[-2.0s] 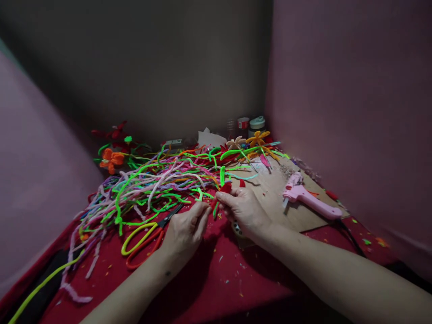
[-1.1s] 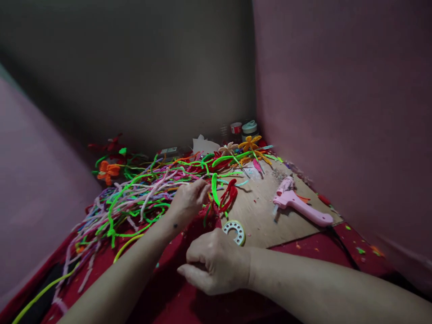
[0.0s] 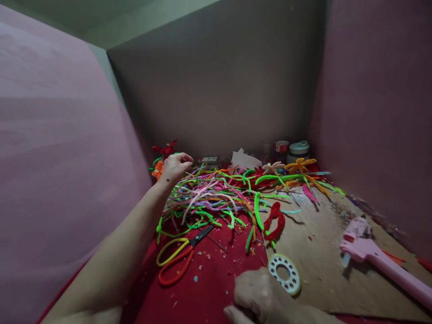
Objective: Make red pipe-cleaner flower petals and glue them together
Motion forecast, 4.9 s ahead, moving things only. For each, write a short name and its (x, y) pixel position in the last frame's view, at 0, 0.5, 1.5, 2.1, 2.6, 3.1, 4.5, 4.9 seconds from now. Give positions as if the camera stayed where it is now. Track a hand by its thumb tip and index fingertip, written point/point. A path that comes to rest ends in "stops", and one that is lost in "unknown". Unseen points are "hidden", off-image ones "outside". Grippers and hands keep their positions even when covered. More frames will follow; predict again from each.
left hand: (191, 163)/(193, 162) (187, 177)/(187, 178) (178, 161)/(179, 164) (186, 176)/(184, 177) (160, 257)/(161, 261) (194, 217)/(198, 218) (221, 199)/(218, 203) (215, 216)/(218, 218)
right hand: (228, 306)/(246, 321) (223, 303)/(241, 305) (226, 299)/(245, 312) (232, 300)/(247, 318) (235, 302)/(248, 319) (233, 298)/(247, 316) (231, 297)/(246, 312) (232, 296)/(247, 311)

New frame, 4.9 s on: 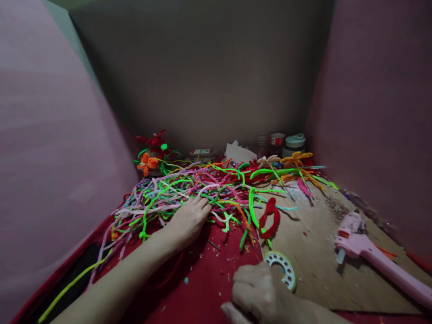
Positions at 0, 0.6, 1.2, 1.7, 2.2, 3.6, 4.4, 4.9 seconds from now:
long red pipe cleaner: hidden hidden hidden hidden (229, 178) (233, 197) (278, 188) (260, 242)
left hand: (208, 214)/(211, 215) (208, 225)/(213, 218) (214, 215)/(224, 198) (206, 214)/(219, 195) (207, 214)/(210, 210) (216, 198)/(218, 193) (230, 214)/(234, 220) (245, 217)/(244, 223)
right hand: (226, 303)/(242, 317) (235, 197)/(230, 202) (233, 191)/(234, 194) (230, 190)/(230, 192) (236, 184)/(233, 187) (245, 207)/(238, 203) (306, 205)/(299, 200) (296, 287)/(307, 305)

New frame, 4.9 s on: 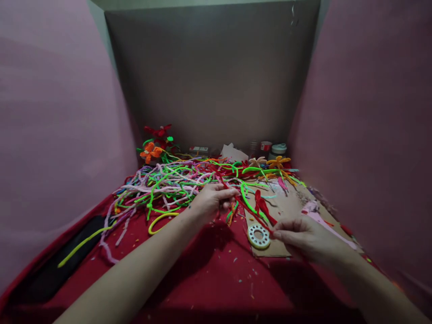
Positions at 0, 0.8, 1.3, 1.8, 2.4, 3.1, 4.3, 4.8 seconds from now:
long red pipe cleaner: (248, 208) (250, 210) (230, 188) (235, 194) (225, 202) (223, 194) stops
left hand: (239, 191)/(237, 197) (236, 199)/(234, 202) (221, 183)/(219, 186) (233, 194)/(230, 197) (235, 195)/(233, 192) (222, 185)/(220, 189) (230, 193)/(226, 196) (229, 192)/(223, 197)
right hand: (269, 233)/(275, 246) (278, 210)/(276, 214) (267, 188)/(268, 184) (236, 191)/(234, 189) (230, 219)/(223, 221) (229, 210)/(230, 214) (235, 204)/(230, 202) (230, 211)/(231, 206)

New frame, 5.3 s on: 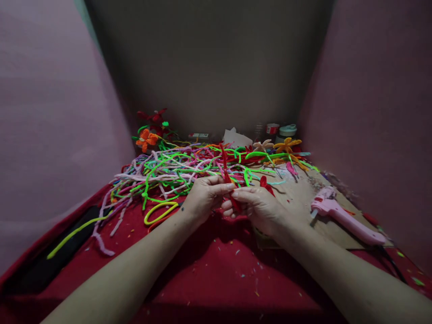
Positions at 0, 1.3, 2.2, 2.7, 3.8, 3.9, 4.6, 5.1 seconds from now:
long red pipe cleaner: (229, 184) (234, 180) (232, 190) (235, 183) (233, 192) (234, 194) (238, 187) (235, 189)
left hand: (235, 187)/(229, 189) (232, 184)/(238, 184) (236, 189)/(239, 180) (237, 191)/(229, 200) (232, 190)/(228, 198) (233, 190)/(229, 198) (236, 194)/(231, 199) (232, 181)/(227, 183)
right hand: (232, 196)/(226, 199) (237, 193)/(236, 197) (237, 191)/(239, 204) (237, 197)/(239, 211) (233, 195)/(232, 204) (233, 200)/(233, 205) (241, 188)/(245, 193) (239, 193)/(242, 199)

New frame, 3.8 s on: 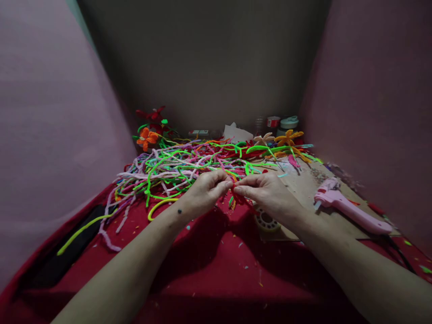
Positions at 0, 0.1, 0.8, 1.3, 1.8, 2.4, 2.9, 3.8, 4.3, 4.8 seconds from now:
long red pipe cleaner: (234, 186) (234, 188) (238, 180) (235, 183) (238, 184) (238, 183) (240, 184) (246, 199) (245, 198) (249, 196)
yellow and orange handled scissors: (163, 209) (163, 209) (163, 209) (163, 209) (163, 209) (163, 209) (163, 209) (173, 208) (171, 211) (183, 210)
left hand: (233, 184)/(229, 192) (234, 184)/(230, 192) (237, 188)/(231, 193) (232, 175)/(227, 177) (239, 191)/(236, 196) (243, 193)/(233, 195) (239, 182)/(229, 189) (179, 204)/(175, 206) (163, 216)/(163, 217) unknown
right hand: (234, 189)/(233, 198) (234, 194)/(234, 198) (241, 182)/(246, 187) (239, 187)/(243, 192) (241, 189)/(245, 192) (238, 183)/(239, 186) (238, 185)/(239, 180) (244, 194)/(243, 181) (246, 194)/(243, 182) (249, 193)/(244, 183)

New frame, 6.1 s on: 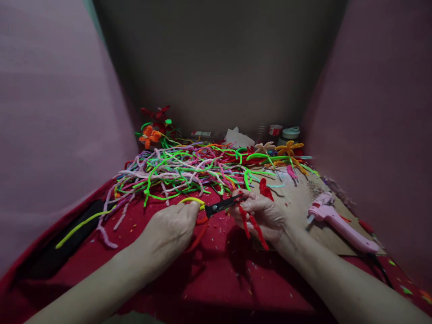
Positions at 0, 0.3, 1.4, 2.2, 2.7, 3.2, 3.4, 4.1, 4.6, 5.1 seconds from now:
long red pipe cleaner: (246, 213) (245, 217) (240, 219) (237, 208) (236, 204) (227, 206) (229, 210) (233, 192) (226, 188) (229, 190)
yellow and orange handled scissors: (200, 215) (201, 213) (196, 216) (162, 211) stops
left hand: (188, 217)/(192, 221) (190, 214)/(195, 217) (185, 220)/(189, 225) (217, 213)/(217, 211) (225, 213)/(221, 217) (216, 219)/(210, 223) (220, 219)/(222, 218) (228, 193)/(226, 202) (224, 196)/(223, 198) (227, 201)/(228, 200)
right hand: (243, 211)/(236, 196) (241, 212)/(235, 198) (235, 214)/(236, 197) (232, 204)/(235, 196) (235, 200)/(235, 194) (233, 201)/(231, 197) (231, 202)/(230, 198) (231, 197)/(233, 201) (234, 198)/(236, 193) (236, 194)/(240, 189)

